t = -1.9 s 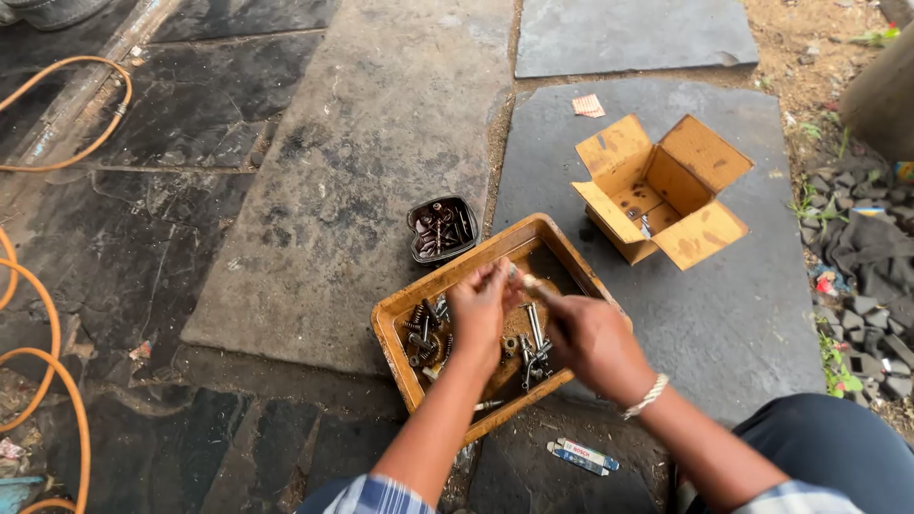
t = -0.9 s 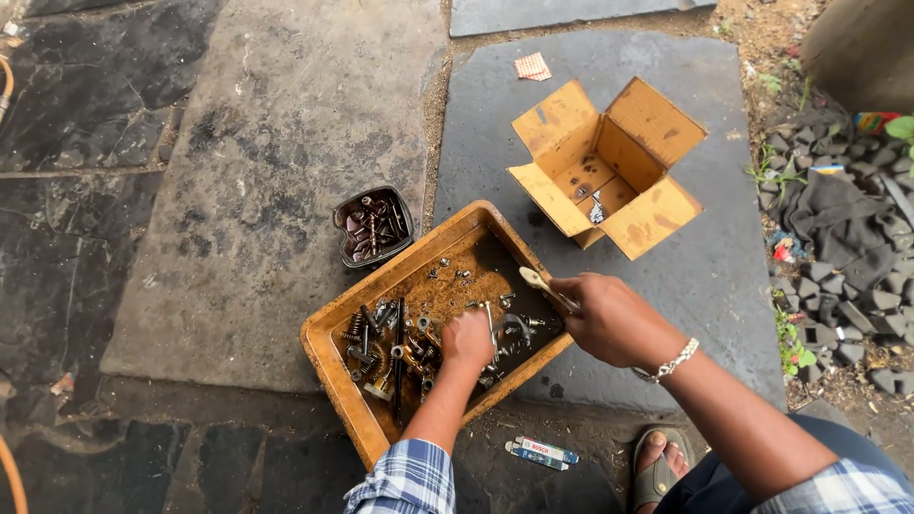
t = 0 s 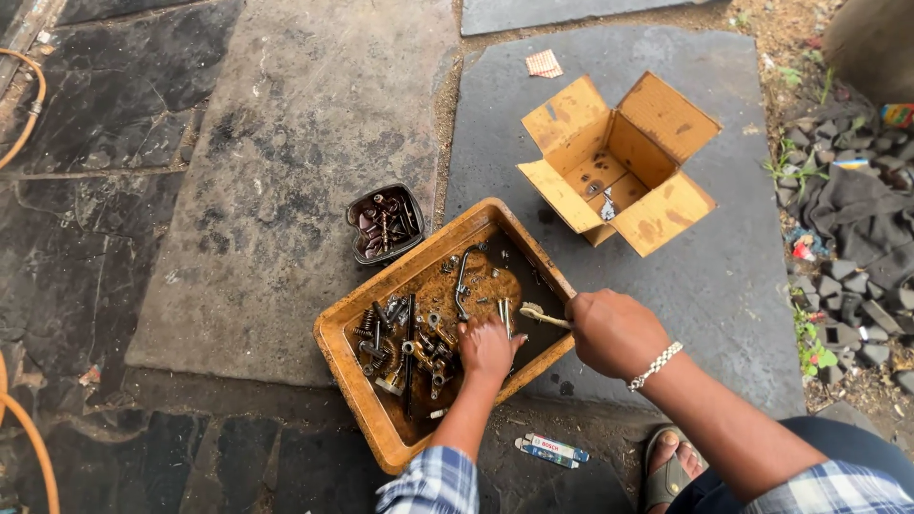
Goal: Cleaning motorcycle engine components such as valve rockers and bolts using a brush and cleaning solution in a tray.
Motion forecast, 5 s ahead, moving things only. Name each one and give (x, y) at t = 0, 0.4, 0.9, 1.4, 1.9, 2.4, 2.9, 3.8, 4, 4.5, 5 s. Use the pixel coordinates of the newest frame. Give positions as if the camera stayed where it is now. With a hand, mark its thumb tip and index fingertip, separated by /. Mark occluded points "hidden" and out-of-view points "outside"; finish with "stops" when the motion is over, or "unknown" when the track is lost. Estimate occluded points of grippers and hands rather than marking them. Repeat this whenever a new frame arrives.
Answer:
toothbrush: (550, 318) (560, 324) (566, 324) (557, 305) (473, 347) (450, 405) (488, 376) (463, 356) (483, 347) (561, 319) (473, 347)
pair of long steel bolts: (504, 316) (504, 310) (503, 303) (471, 324) (474, 314) (450, 320) (446, 320) (457, 311) (470, 330) (475, 350) (471, 319)
left hand: (518, 342)/(493, 311) (503, 333)/(493, 327) (509, 319)/(487, 305) (462, 302)/(472, 306) (465, 300)/(472, 300) (439, 306)/(452, 311) (435, 307)/(434, 305) (432, 295)/(453, 299) (434, 296)/(453, 299) (451, 309)/(454, 308) (436, 307)/(458, 302)
right hand: (584, 323)/(587, 327) (593, 323)/(595, 324) (583, 326)/(580, 327) (567, 315)/(567, 321) (489, 374)/(487, 366) (467, 428)/(458, 394) (481, 423)/(488, 370) (478, 381)/(472, 344) (488, 362)/(484, 339) (568, 337)/(574, 337) (498, 383)/(493, 354)

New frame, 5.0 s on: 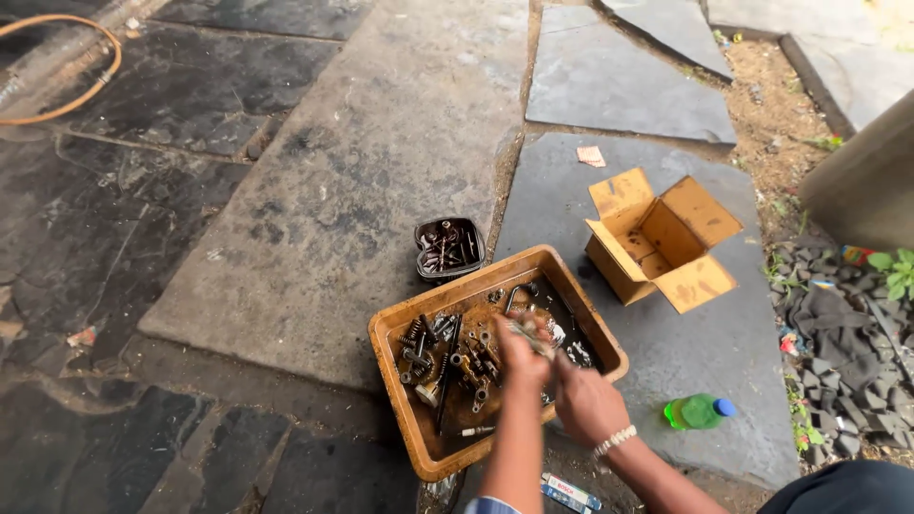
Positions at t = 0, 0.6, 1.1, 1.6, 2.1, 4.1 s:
toothbrush: (540, 347) (544, 348) (532, 362) (538, 356) (514, 384) (512, 325)
pair of long steel bolts: (523, 334) (533, 328) (506, 327) (505, 338) (482, 344) (483, 316)
left hand: (495, 317)/(517, 315) (516, 315)/(538, 317) (483, 310)/(504, 307) (474, 317)/(483, 322) (457, 320)/(472, 323) (466, 299)/(477, 302)
right hand: (559, 379)/(554, 357) (563, 396)/(559, 369) (557, 398)/(547, 360) (556, 381)/(555, 360) (670, 395)/(686, 368) unknown

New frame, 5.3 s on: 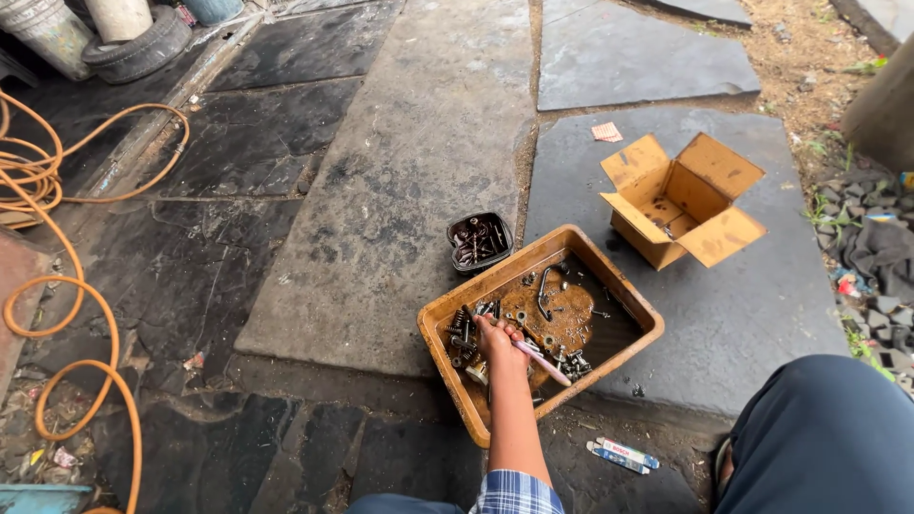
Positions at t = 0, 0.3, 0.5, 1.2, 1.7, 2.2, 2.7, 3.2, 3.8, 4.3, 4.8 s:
toothbrush: (540, 361) (547, 358) (542, 352) (636, 357) (634, 350) (567, 351) (568, 349) (570, 354) (623, 315) (642, 339) (639, 335)
pair of long steel bolts: (511, 334) (499, 324) (491, 313) (522, 327) (532, 336) (539, 334) (535, 324) (536, 323) (508, 333) (515, 344) (515, 344)
left hand: (474, 317)/(491, 316) (465, 311)/(489, 316) (457, 294)/(482, 303) (508, 293)/(514, 291) (513, 312)/(521, 308) (521, 321)/(533, 318) (524, 312)/(545, 316) (521, 316)/(539, 323) (524, 341)/(519, 336) (573, 369)/(574, 372) (573, 377)/(573, 378)
right hand: (520, 330)/(516, 321) (505, 333)/(509, 325) (554, 336)/(562, 306) (655, 347)/(657, 347) (655, 355)/(656, 360) (598, 371)/(590, 369) (587, 362)/(601, 374) (581, 363)/(590, 370) (649, 321)/(662, 327) (663, 337)/(679, 343) (665, 335)/(674, 341)

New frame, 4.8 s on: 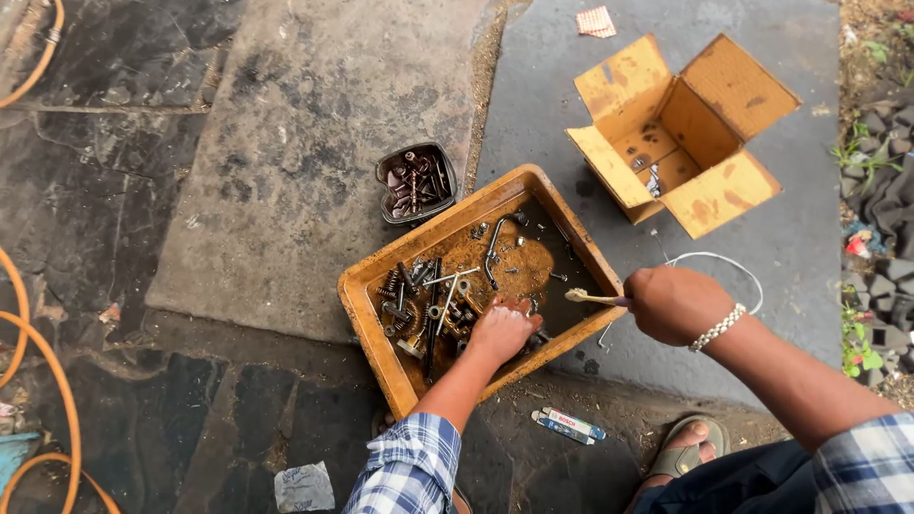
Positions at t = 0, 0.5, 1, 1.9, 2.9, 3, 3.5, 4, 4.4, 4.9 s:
toothbrush: (600, 298) (580, 294) (569, 303) (534, 340) (517, 327) (510, 343) (508, 346) (589, 300) (547, 319) (544, 314)
handful of short bolts: (531, 331) (535, 308) (541, 317) (520, 317) (499, 330) (488, 330) (487, 328) (489, 324) (529, 311) (532, 310)
left hand: (528, 327)/(530, 324) (535, 327)/(545, 322) (533, 291)/(548, 289) (504, 289)/(518, 297) (474, 284)/(514, 311) (464, 288)/(507, 310) (460, 297)/(506, 311) (486, 296)/(498, 302) (517, 280)/(531, 277) (518, 285)/(539, 274)
right hand: (632, 302)/(643, 306) (599, 303)/(602, 307) (595, 323)/(599, 323) (555, 369)/(557, 364) (549, 378)/(548, 368) (550, 384)/(548, 368) (543, 378)/(545, 368) (593, 323)/(597, 328) (566, 357)/(570, 360) (570, 357)/(578, 362)

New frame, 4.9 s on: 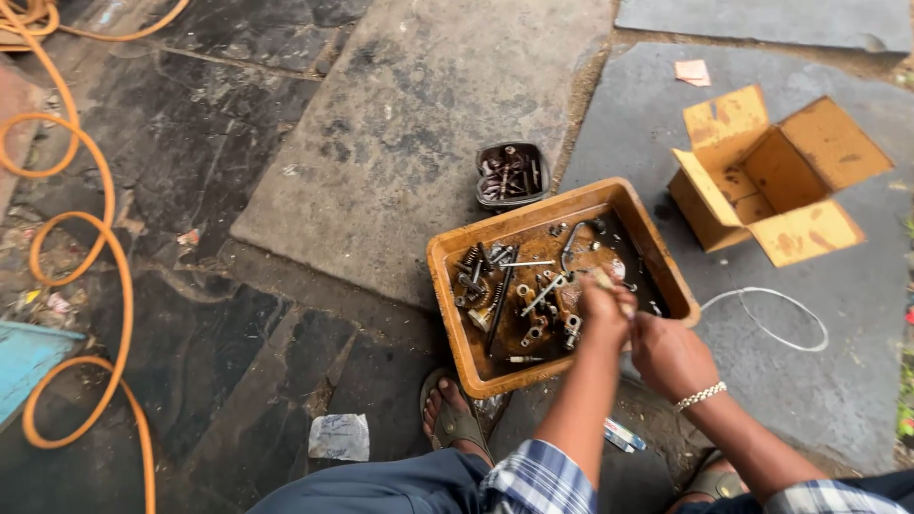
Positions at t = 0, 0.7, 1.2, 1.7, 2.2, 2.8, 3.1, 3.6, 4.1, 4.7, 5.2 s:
toothbrush: (614, 290) (656, 304) (634, 307) (647, 299) (650, 275) (644, 297) (619, 302) (587, 322) (587, 312) stops
handful of short bolts: (601, 287) (597, 285) (583, 326) stops
brass-coloured valve rocker assembly: (544, 311) (544, 311) (544, 311) (552, 302) (559, 298) (562, 273) (570, 310) (574, 301) (557, 293) (565, 282) (601, 284)
left hand: (581, 274)/(604, 267) (605, 289)/(608, 286) (567, 320)/(554, 269) (544, 331)/(539, 264) (564, 334)/(537, 269) (572, 308)/(513, 259) (561, 308)/(559, 296) (565, 338)/(557, 282) (566, 326)/(550, 290) (568, 315)/(547, 280) (570, 314)/(551, 262)
right hand: (634, 329)/(637, 338) (677, 317)/(688, 323) (651, 326)/(650, 328) (671, 318)/(671, 316) (679, 294)/(674, 291) (663, 301)/(663, 305) (627, 316)/(627, 322) (604, 349)/(604, 337) (608, 340)/(605, 327) (607, 337)/(604, 338) (595, 340)/(597, 341)

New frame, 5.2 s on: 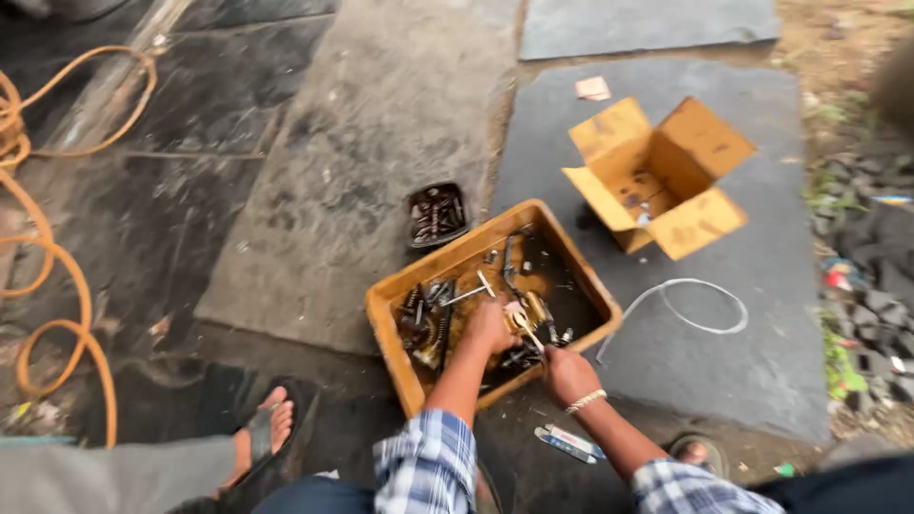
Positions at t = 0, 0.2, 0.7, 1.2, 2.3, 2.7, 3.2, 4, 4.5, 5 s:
toothbrush: (531, 336) (540, 350) (529, 352) (598, 331) (514, 357) (514, 360) (532, 353) (554, 347) (592, 313) (498, 364)
brass-coloured valve rocker assembly: (524, 314) (523, 335) (528, 335) (518, 335) (505, 333) (504, 333) (512, 330) (510, 334) (485, 343) (491, 339)
left hand: (519, 346)/(493, 300) (522, 373)/(510, 327) (521, 359)/(508, 338) (520, 355)/(491, 330) (513, 358)/(476, 312) (506, 361)/(471, 316) (512, 350)/(484, 312) (498, 346)/(493, 305) (498, 373)/(458, 311) (511, 373)/(455, 306)
right hand: (546, 367)/(550, 367) (563, 379)/(567, 378) (543, 381)/(545, 369) (597, 346)/(598, 343) (528, 371)/(537, 380) (522, 377)/(531, 387) (540, 362)/(549, 367) (567, 358)/(581, 369) (603, 334)/(609, 339) (518, 368)/(527, 367)

